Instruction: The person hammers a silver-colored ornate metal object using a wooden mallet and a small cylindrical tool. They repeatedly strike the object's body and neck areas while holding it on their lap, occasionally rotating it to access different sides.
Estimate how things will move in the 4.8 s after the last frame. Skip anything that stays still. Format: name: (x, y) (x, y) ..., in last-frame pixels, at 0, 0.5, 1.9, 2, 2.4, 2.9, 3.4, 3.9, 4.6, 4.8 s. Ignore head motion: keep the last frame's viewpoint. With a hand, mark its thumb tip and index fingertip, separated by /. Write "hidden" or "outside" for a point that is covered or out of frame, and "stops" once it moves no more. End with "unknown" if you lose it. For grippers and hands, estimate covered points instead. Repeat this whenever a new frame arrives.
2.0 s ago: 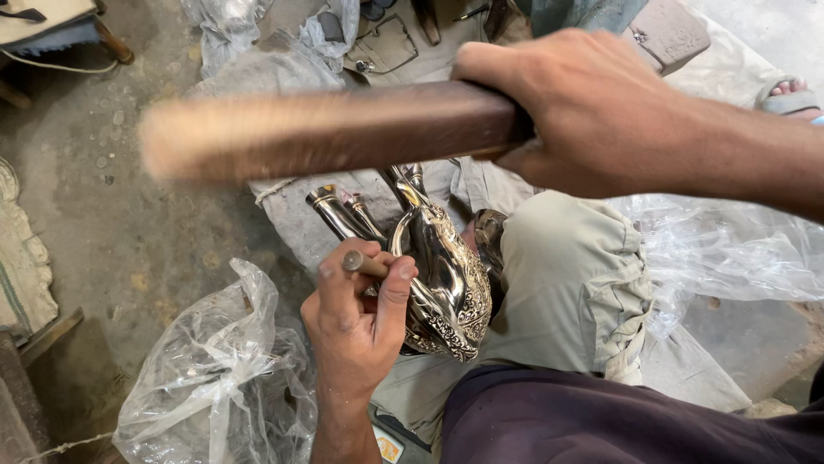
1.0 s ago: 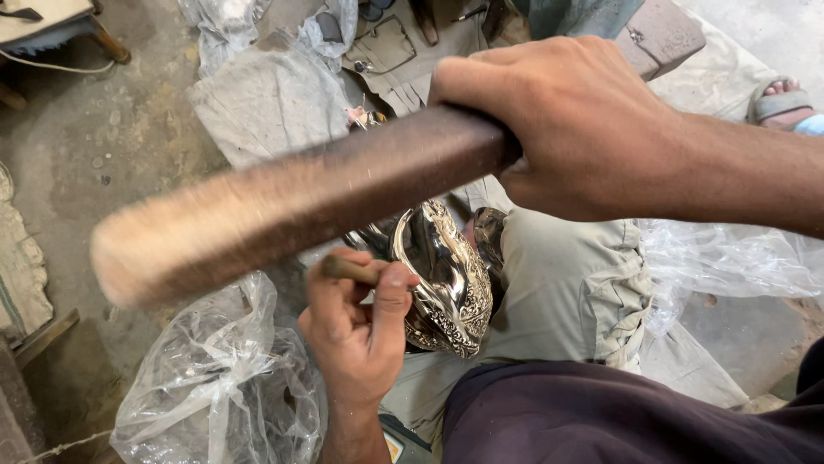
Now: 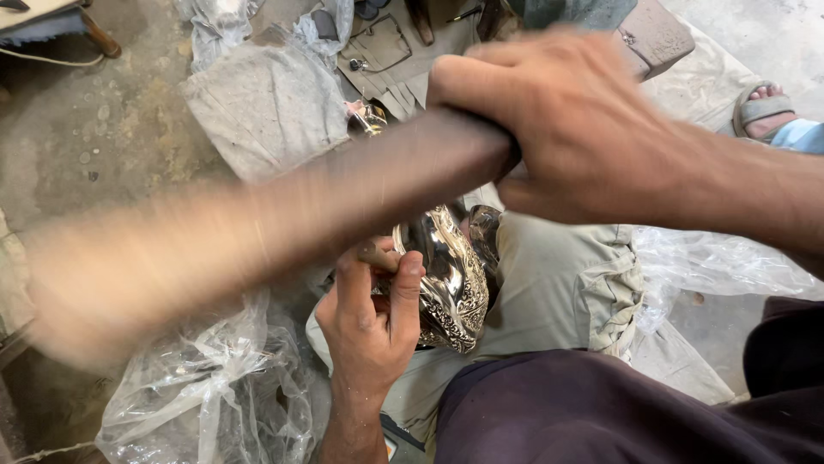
wooden mallet bar: (335, 206) (346, 189) (463, 184) (400, 204) (467, 145) (435, 186) (536, 68) (493, 174) (382, 180) (430, 194)
small cylindrical chisel: (381, 260) (372, 281) (418, 280) (421, 280) (346, 302) (386, 304) (397, 260) (368, 291) (376, 290) (379, 291)
left hand: (413, 260)/(398, 252) (413, 273)/(386, 266) (439, 277)/(421, 267) (444, 280)/(423, 269) (391, 289)/(364, 278) (420, 290)/(393, 283) (422, 265)/(401, 255) (407, 280)/(376, 282) (406, 279)/(382, 276) (408, 281)/(390, 273)
right hand: (494, 160)/(465, 125) (495, 169)/(468, 119) (514, 157)/(506, 123) (524, 181)/(500, 139) (557, 191)/(533, 126) (580, 202)/(501, 124) (583, 159)/(530, 70) (604, 134)/(538, 89) (540, 156)/(450, 98) (541, 155)/(466, 107)

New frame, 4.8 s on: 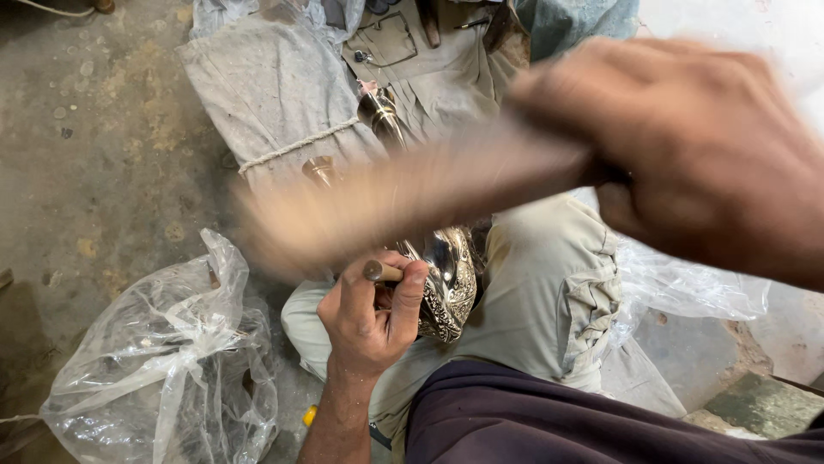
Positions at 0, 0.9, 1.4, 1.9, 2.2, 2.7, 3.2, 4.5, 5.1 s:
wooden mallet bar: (463, 177) (367, 217) (456, 210) (486, 131) (451, 167) (510, 132) (506, 151) (519, 156) (496, 171)
small cylindrical chisel: (386, 273) (394, 272) (391, 263) (389, 253) (388, 258) (388, 248) hidden (404, 251) (393, 244)
left hand: (417, 266)/(400, 257) (422, 271)/(397, 239) (418, 277)/(415, 257) (416, 258)/(402, 242) (419, 254)/(401, 253) (417, 249)/(388, 224) (417, 249)/(394, 232) (425, 253)/(411, 234) (427, 254)/(410, 243)
right hand: (580, 152)/(519, 91) (515, 159)/(469, 137) (513, 190)/(469, 148) (576, 135)/(535, 54) (561, 137)/(493, 82) (601, 112)/(548, 58) (578, 117)/(544, 74) (618, 143)/(559, 78) (608, 149)/(554, 83)

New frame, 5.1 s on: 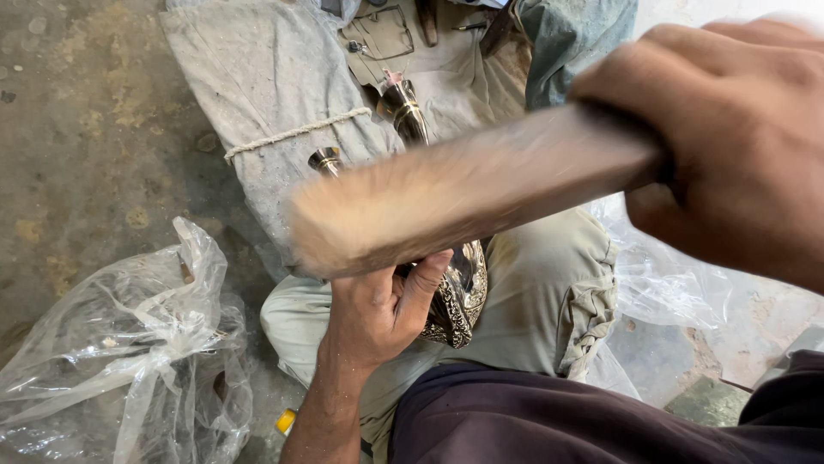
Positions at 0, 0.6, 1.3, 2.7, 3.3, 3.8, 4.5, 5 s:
wooden mallet bar: (521, 174) (500, 62) (537, 118) (530, 130) (552, 120) (508, 96) (544, 31) (456, 91)
small cylindrical chisel: (407, 240) (396, 232) (400, 226) (402, 222) (400, 223) (397, 205) (406, 202) (408, 197)
left hand: (443, 253)/(424, 240) (426, 238)/(409, 225) (428, 233)/(404, 214) (431, 233)/(412, 205) (427, 232)/(415, 221) (427, 217)/(412, 205) (434, 213)/(415, 198) (437, 211)/(422, 196)
right hand: (636, 161)/(593, 91) (611, 135)/(566, 57) (640, 120)/(596, 43) (607, 123)/(576, 66) (587, 106)/(564, 70) (602, 111)/(584, 77) (550, 141)/(548, 87) (547, 118)/(531, 95)

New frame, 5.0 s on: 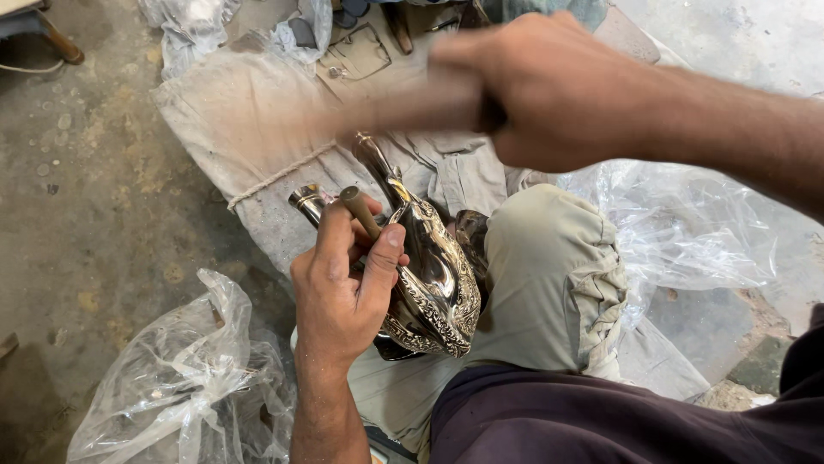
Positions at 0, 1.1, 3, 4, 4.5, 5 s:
wooden mallet bar: (393, 110) (455, 134) (466, 150) (463, 160) (424, 35) (451, 97)
small cylindrical chisel: (366, 219) (363, 228) hidden (366, 209) (382, 194) (384, 201)
left hand: (395, 228)/(382, 215) (384, 233)/(376, 220) (565, 428)/(576, 454) (406, 231)/(368, 201) (415, 231)/(395, 206) (410, 240)/(393, 214)
right hand: (488, 115)/(464, 97) (515, 134)/(482, 115) (493, 181)/(490, 154) (495, 184)/(490, 152) (479, 100)/(459, 36) (512, 112)/(477, 81)

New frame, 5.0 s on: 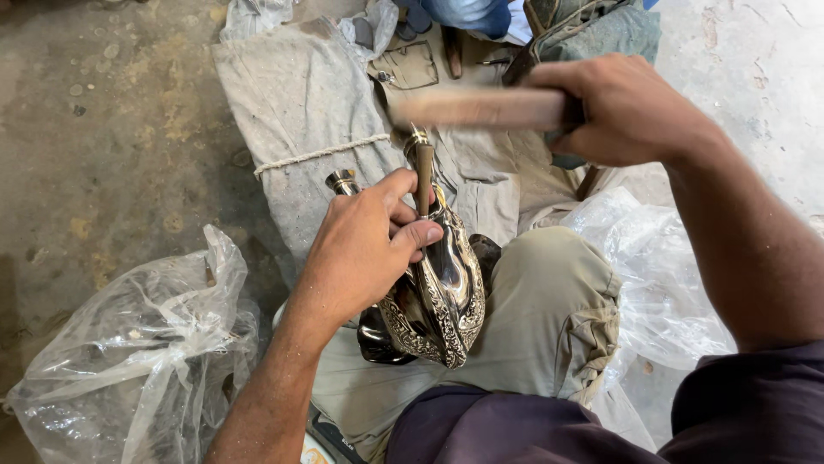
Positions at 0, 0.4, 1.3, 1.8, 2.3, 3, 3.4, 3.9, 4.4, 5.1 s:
wooden mallet bar: (502, 110) (501, 84) (560, 189) (623, 176) (657, 169) (557, 187) (514, 202) (520, 162) (543, 232) (569, 308)
small cylindrical chisel: (424, 184) (424, 183) (381, 321) (447, 281) (325, 343) (262, 307) (324, 268) (333, 273) (311, 289) (314, 281)
ornate silver metal figurine: (440, 271) (440, 271) (440, 271) (432, 254) (378, 300) (374, 304) (374, 304) (369, 305) (371, 297) (371, 293)
left hand: (438, 226)/(427, 199) (441, 227)/(423, 202) (411, 325)/(392, 298) (441, 304)/(432, 274) (342, 348)/(327, 336) (302, 312)/(274, 298) (342, 285)/(314, 248) (331, 296)/(319, 264) (323, 301)/(304, 270) (325, 298)/(303, 266)
right hand: (554, 138)/(530, 101) (558, 131)/(535, 79) (570, 211)/(586, 187) (591, 225)/(617, 207) (605, 217)/(632, 196) (548, 243)/(573, 212) (514, 261)/(516, 208) (520, 224)/(529, 185) (559, 263)/(568, 244) (528, 255)/(513, 270)

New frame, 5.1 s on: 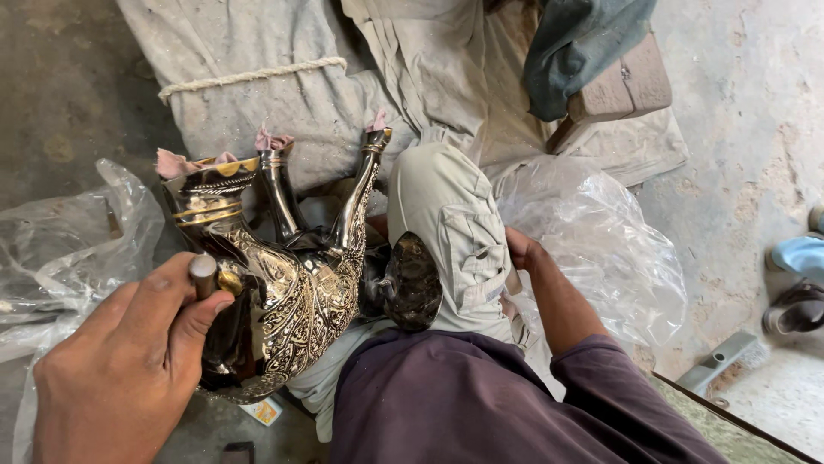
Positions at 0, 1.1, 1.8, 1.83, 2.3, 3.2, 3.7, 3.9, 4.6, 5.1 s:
wooden mallet bar: (512, 277) (506, 138) (398, 162) (406, 158) (433, 137) (399, 173) (348, 212) (348, 205) (329, 209) (306, 188)
small cylindrical chisel: (205, 280) (139, 287) (233, 270) (236, 268) (256, 261) (246, 275) (230, 283) (220, 285) (202, 295) (188, 302)
ornate silver metal figurine: (286, 290) (289, 313) stops
left hand: (221, 301)/(188, 261) (190, 307)/(135, 273) (245, 303)/(221, 256) (247, 301)/(225, 257) (222, 298)/(235, 263) (223, 315)/(222, 272) (212, 320)/(201, 277) (206, 323)/(195, 286) (203, 324)/(173, 291) (194, 329)/(159, 304)
right hand: (478, 222)/(462, 235) (473, 227)/(490, 193) (415, 221)/(427, 170) (413, 221)/(425, 168) (422, 217)/(421, 179) (402, 210)/(393, 185) (391, 221)/(378, 187) (402, 215)/(382, 181) (380, 202)/(352, 176) (366, 207)/(337, 169)

